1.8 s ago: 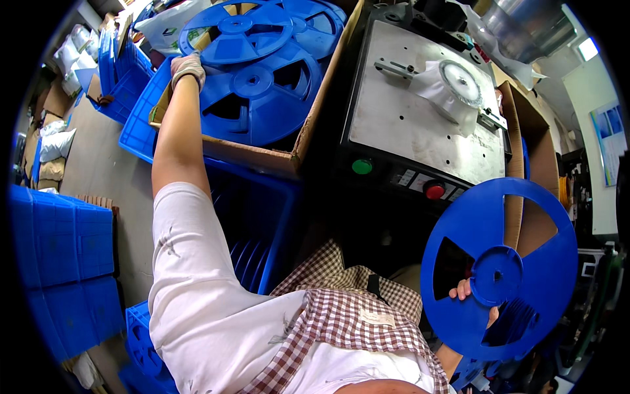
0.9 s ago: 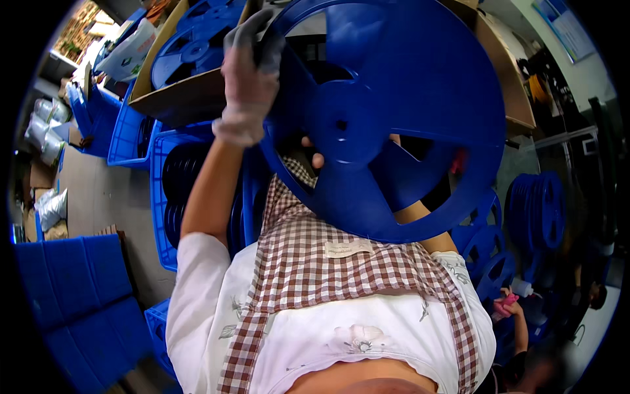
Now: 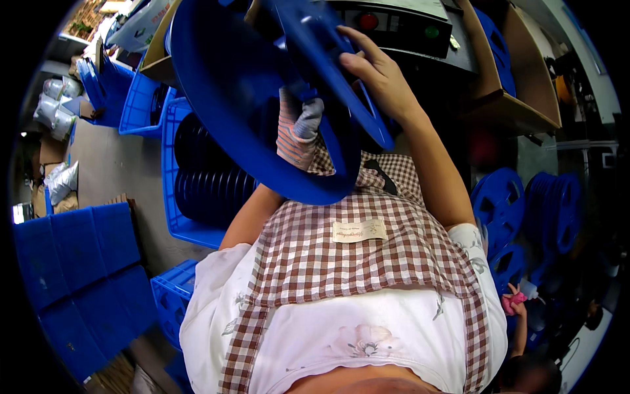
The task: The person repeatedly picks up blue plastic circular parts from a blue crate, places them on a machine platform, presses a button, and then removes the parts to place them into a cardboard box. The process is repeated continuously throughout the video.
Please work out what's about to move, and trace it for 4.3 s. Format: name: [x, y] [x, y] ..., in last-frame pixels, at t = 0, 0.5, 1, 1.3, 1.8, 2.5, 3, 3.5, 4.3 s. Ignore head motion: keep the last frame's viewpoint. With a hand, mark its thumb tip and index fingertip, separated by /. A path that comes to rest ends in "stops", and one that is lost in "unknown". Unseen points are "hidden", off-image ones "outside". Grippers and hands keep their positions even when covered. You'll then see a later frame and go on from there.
blue plastic reel half with hub: [320, 54] [329, 75] [359, 57] [367, 54] outside outside stops
blue plastic reel half: [271, 79] [279, 82] [301, 77] [307, 73] [349, 26] outside outside stops
left hand: [297, 91]/[305, 60] [298, 81]/[308, 61] [307, 80]/[315, 68] [312, 77]/[325, 67] [303, 43]/[318, 20] outside [280, 27]/[252, 1] [241, 39]/[229, 19] [229, 27]/outside
right hand: [336, 63]/[342, 34] [336, 76]/[338, 41] [342, 74]/[347, 40] [341, 75]/[348, 38] [400, 41]/outside outside [463, 43]/[486, 8] [496, 34]/[499, 23] [522, 49]/[528, 53]

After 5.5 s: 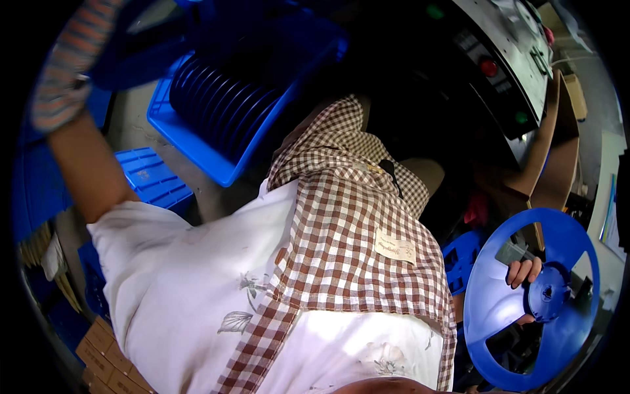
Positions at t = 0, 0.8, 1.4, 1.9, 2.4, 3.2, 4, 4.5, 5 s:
blue plastic reel half with hub: [546, 293] [551, 240] [566, 263] [579, 252] [505, 117] [482, 78] [456, 77] [493, 89] [508, 92]
blue plastic reel half: hidden hidden outside hidden [496, 90] [434, 19] [414, 41] [435, 50] [468, 66]
right hand: [520, 326]/[545, 274] [535, 278]/[540, 218] [538, 285]/[546, 238] [550, 279]/[553, 231] [521, 164]/[494, 127] [499, 114]/[514, 77] [497, 96]/[498, 62] [502, 98]/[499, 60] [495, 92]/[503, 60]

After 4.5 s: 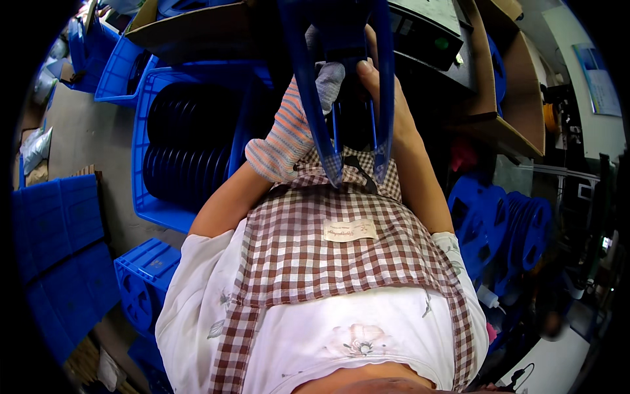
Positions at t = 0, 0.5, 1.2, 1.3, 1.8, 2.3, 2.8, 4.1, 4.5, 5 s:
blue plastic reel half with hub: [382, 54] [397, 47] [389, 22] [414, 6] outside outside outside outside outside outside
blue plastic reel half: [307, 59] [343, 52] [318, 44] [361, 31] outside outside outside outside outside outside
stack of blue reel halves: hidden hidden hidden hidden hidden [474, 224] [474, 224] [481, 222] [498, 234] [504, 215]
left hand: [328, 81]/[309, 38] [355, 74]/[315, 25] [338, 61]/[351, 40] [294, 24]/[324, 17] outside outside [291, 14]/outside outside outside outside
right hand: [360, 64]/[363, 26] [359, 62]/[363, 24] [392, 68]/[403, 4] [428, 50]/outside outside outside [453, 66]/[485, 49] [430, 212]/[447, 207] [490, 243]/[489, 245] [523, 303]/[520, 294]

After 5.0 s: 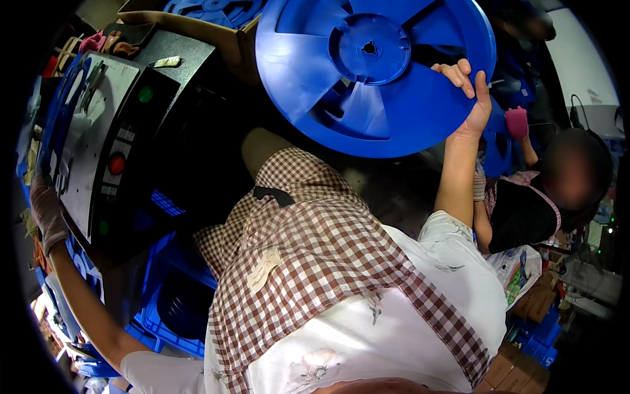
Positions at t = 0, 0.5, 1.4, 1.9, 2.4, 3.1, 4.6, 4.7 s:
blue plastic reel half with hub: [54, 123] [76, 207] [206, 356] [201, 329] hidden hidden hidden hidden
blue plastic reel half: [62, 126] [88, 208] [213, 347] [208, 323] hidden hidden hidden hidden
stack of blue reel halves: [370, 48] [337, 9] hidden hidden hidden hidden hidden hidden
assembled blue plastic reel: hidden hidden hidden hidden hidden [248, 185] [188, 293] [187, 293]
left hand: [46, 180]/[42, 170] [49, 290]/[39, 281] [220, 370]/[210, 368] [189, 339]/[180, 338] [210, 325]/[199, 325] [230, 287]/[223, 279] [231, 314]/[228, 315] [230, 315]/[227, 315]
right hand: [491, 74]/[477, 73] [457, 28]/[443, 24] outside [260, 116]/[240, 104] [198, 159]/[188, 153] [256, 144]/[236, 146] [161, 215]/[153, 208] [163, 221]/[156, 215]

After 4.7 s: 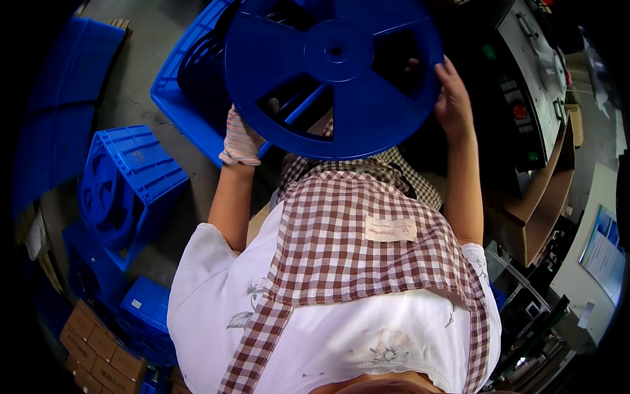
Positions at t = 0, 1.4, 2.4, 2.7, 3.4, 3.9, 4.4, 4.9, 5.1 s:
assembled blue plastic reel: [335, 52] outside [259, 9] [256, 11] [256, 11] [256, 11] [256, 11] hidden hidden
left hand: [272, 99]/[269, 94] [249, 40]/[239, 30] [274, 52]/[256, 42] [269, 56]/[258, 43] [321, 96]/[328, 90] [316, 74]/[308, 70] [306, 81]/[306, 73] [366, 100]/[372, 97] [400, 139]/[406, 139]
right hand: [440, 63]/[429, 47] outside outside [375, 37]/[376, 31] [425, 160]/[429, 149] [435, 187]/[443, 178] [416, 198]/[421, 188] [429, 217]/[435, 207] [445, 281]/[452, 289]

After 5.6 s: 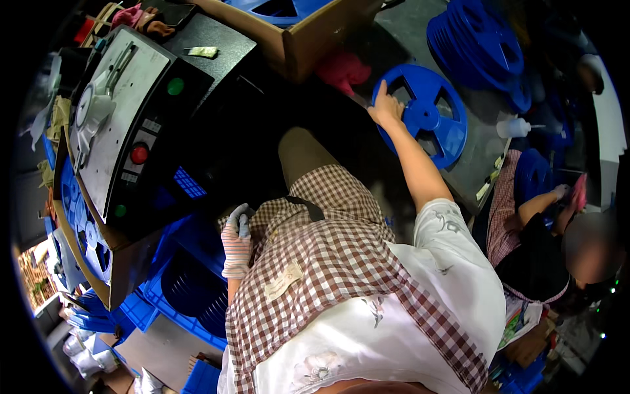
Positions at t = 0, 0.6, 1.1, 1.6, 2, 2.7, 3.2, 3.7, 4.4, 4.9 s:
blue plastic reel half with hub: [423, 115] [402, 51] [340, 53] outside outside outside outside [291, 70] [236, 157] [164, 272]
blue plastic reel half: [91, 234] [91, 234] [91, 234] [91, 234] [91, 234] [87, 218] [71, 228] [95, 280] [224, 256] [165, 330]
left hand: [244, 215]/[247, 207] [253, 186]/[255, 175] [244, 197]/[245, 184] [236, 211]/[235, 197] [228, 252]/[224, 241] [102, 236]/[98, 220] [77, 233]/[78, 236] [118, 273]/[110, 261] [272, 259]/[189, 237] [201, 301]/[160, 263]
right hand: [369, 107]/[386, 79] [509, 93]/[487, 50] [475, 60]/[424, 10] outside outside outside outside [364, 60]/[258, 100] [277, 270]/[221, 220] [203, 292]/[170, 221]

